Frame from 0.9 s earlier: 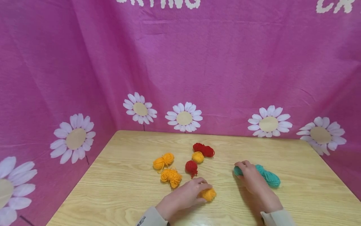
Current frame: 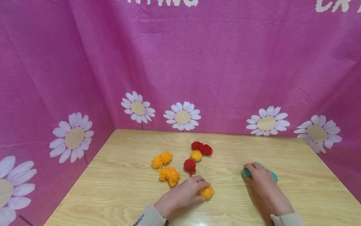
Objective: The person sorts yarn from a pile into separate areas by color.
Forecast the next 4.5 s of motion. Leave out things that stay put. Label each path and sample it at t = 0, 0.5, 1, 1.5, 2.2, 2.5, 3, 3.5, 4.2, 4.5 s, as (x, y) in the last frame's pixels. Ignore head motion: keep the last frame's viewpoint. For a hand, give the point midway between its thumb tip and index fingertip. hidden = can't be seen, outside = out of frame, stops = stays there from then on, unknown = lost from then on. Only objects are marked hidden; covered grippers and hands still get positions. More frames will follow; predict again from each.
larger yellow yarn ball: (206, 192) (207, 192) (206, 192) (206, 192) (206, 193) (205, 193) (200, 188) (192, 179) (169, 169) (165, 168)
left hand: (209, 190) (210, 189) (209, 190) (209, 190) (208, 190) (207, 190) (203, 186) (196, 177) (174, 167) (169, 165)

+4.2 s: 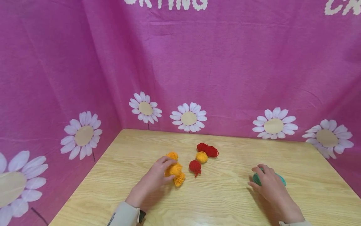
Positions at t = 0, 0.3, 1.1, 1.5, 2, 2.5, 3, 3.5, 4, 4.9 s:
larger yellow yarn ball: (175, 169) (171, 168) (157, 171) (156, 173) stops
left hand: (179, 167) (175, 166) (162, 168) (161, 171) (161, 172) (163, 170) (175, 165) (191, 165) (197, 165) (202, 166)
right hand: (249, 174) (249, 174) (249, 172) (248, 171) (244, 168) (240, 165) (238, 164) (233, 161) (224, 156) (211, 151)

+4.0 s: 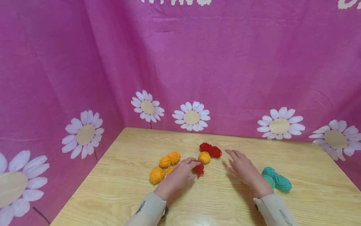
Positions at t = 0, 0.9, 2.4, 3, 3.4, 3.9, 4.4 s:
red yarn ball: (199, 168) (199, 168) (208, 179) (214, 191) stops
left hand: (200, 166) (205, 167) (213, 177) (218, 189) stops
right hand: (227, 156) (214, 151) (211, 150) (210, 149) (210, 150) (212, 151) (216, 151)

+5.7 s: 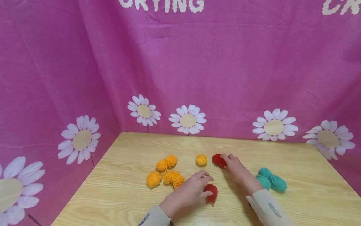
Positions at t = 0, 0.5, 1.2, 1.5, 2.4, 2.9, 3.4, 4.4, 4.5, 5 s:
red yarn skein: (221, 161) (222, 166) (224, 176) (223, 180) (225, 190) stops
small yellow yarn ball: (201, 161) (201, 161) (201, 161) (201, 160) (202, 160) (202, 161) (202, 161) (199, 162) (197, 161) (180, 154)
left hand: (214, 184) (208, 173) (204, 160) (205, 158) (207, 156) (208, 157) (207, 161) (204, 160) (202, 160) (187, 153)
right hand: (222, 160) (224, 164) (226, 174) (226, 178) (223, 189) stops

